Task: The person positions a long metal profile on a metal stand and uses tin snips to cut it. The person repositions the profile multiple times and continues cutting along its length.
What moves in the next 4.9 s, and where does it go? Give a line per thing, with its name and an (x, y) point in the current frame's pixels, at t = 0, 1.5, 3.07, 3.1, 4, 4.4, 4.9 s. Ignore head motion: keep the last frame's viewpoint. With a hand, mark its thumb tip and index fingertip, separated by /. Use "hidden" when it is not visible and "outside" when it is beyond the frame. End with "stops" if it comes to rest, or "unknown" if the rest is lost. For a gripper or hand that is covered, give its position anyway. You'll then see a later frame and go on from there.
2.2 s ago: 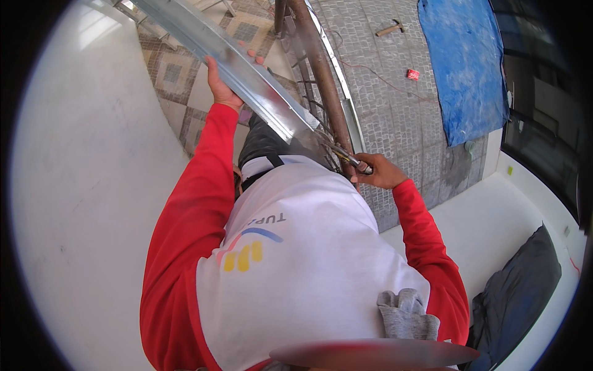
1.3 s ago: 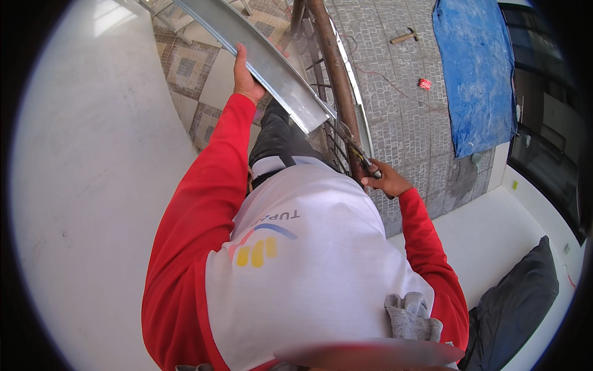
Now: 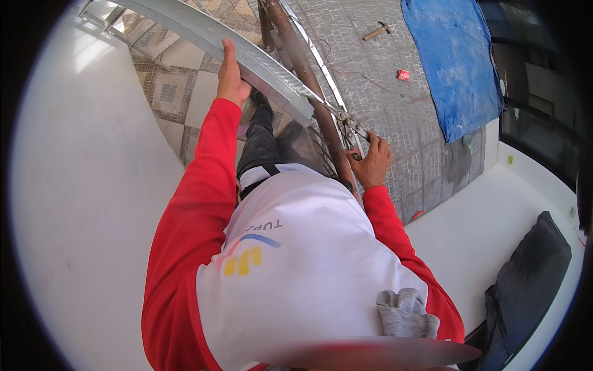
long silver metal profile: (232, 48) (213, 39) (198, 49) (197, 47) (213, 23) (210, 17) (207, 18)
tin snips: (346, 123) (329, 129) (322, 125) (322, 124) (319, 130) (311, 130) (311, 130)
left hand: (224, 40)/(237, 44) (211, 32)/(217, 37) (176, 53)/(212, 42) (178, 52)/(211, 42) (213, 8)/(217, 18) outside/(215, 13) outside/(219, 14)
right hand: (350, 152)/(369, 133) (330, 157)/(352, 137) (340, 153)/(332, 135) (339, 154)/(332, 135) (320, 158)/(331, 141) (316, 162)/(322, 144) (314, 162)/(317, 143)

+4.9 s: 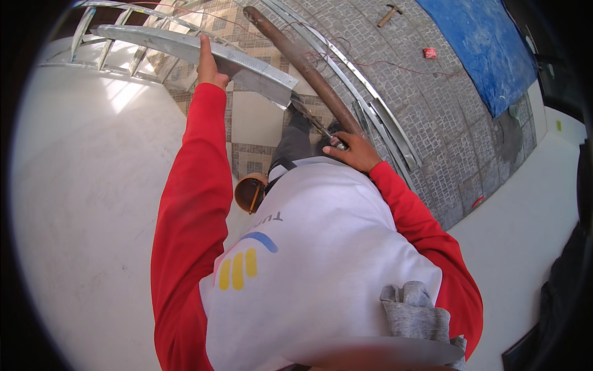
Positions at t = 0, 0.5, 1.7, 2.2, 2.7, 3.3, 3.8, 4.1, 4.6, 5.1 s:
long silver metal profile: (202, 53) (202, 53) (192, 62) (193, 62) (194, 63) (192, 64) stops
left hand: (203, 35)/(214, 45) (203, 36)/(216, 46) (185, 52)/(201, 56) (185, 52)/(200, 57) (187, 54)/(204, 60) (183, 55)/(201, 61) (182, 55)/(200, 60) (182, 55)/(199, 61) (181, 58)/(200, 62) (179, 61)/(201, 63)
right hand: (322, 154)/(330, 136) (319, 153)/(327, 138) (320, 154)/(327, 149) (315, 158)/(325, 132) (315, 154)/(327, 132) (316, 151)/(327, 135) (320, 152)/(329, 130) (319, 150)/(328, 129) (319, 149)/(326, 140) (315, 151)/(322, 131)

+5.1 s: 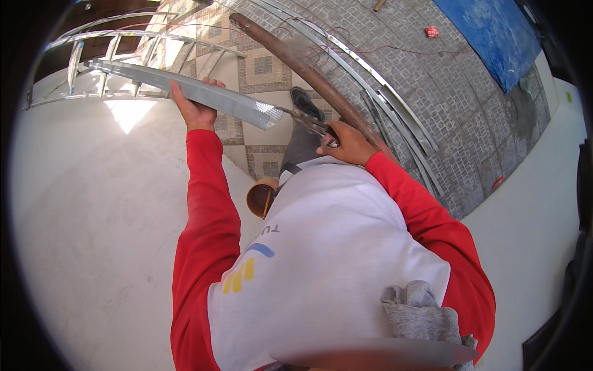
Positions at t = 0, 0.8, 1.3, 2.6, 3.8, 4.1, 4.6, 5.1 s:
long silver metal profile: (183, 86) (193, 86) (193, 88) (174, 136) (198, 130) (201, 127) stops
tin snips: (312, 124) (344, 128) (345, 131) (258, 143) (322, 183) (318, 177) (311, 177) (310, 174)
left hand: (172, 84)/(195, 80) (189, 85)/(206, 74) (187, 100)/(207, 84) (171, 160)/(181, 122) (185, 141)/(201, 116) (189, 137)/(203, 112) stops
right hand: (320, 153)/(326, 131) (349, 158)/(357, 131) (350, 162)/(358, 134) (270, 163)/(267, 168) (334, 208)/(333, 189) (331, 204)/(331, 183) (321, 204)/(321, 185) (320, 203)/(321, 181)

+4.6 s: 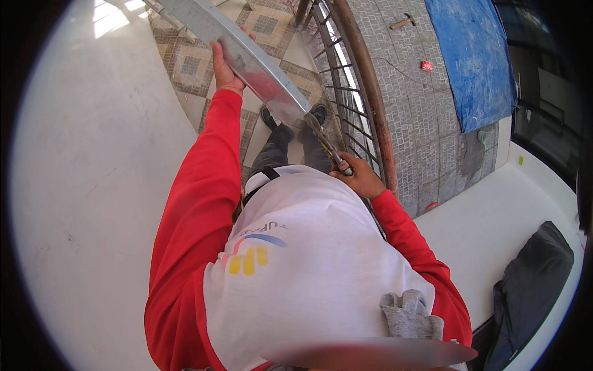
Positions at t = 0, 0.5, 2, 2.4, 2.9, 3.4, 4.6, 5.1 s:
left hand: (209, 42)/(233, 28) (212, 42)/(234, 28) (220, 41)/(240, 31) (221, 39)/(241, 31) stops
right hand: (333, 174)/(333, 155) (328, 174)/(331, 152) (330, 171)/(336, 150) (329, 171)/(335, 147) (329, 169)/(336, 144) stops

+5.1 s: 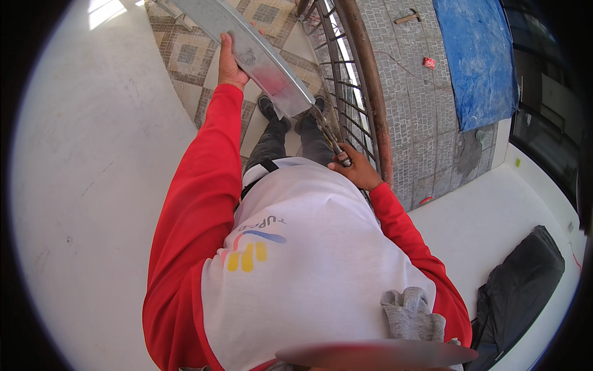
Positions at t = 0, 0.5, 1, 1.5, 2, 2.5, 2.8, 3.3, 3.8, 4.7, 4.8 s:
right hand: (330, 167)/(337, 142) (331, 166)/(338, 143) (332, 165)/(336, 147) (329, 164)/(335, 151) (331, 164)/(338, 148) (329, 163)/(341, 150) (327, 163)/(340, 155) (326, 159)/(337, 153) stops

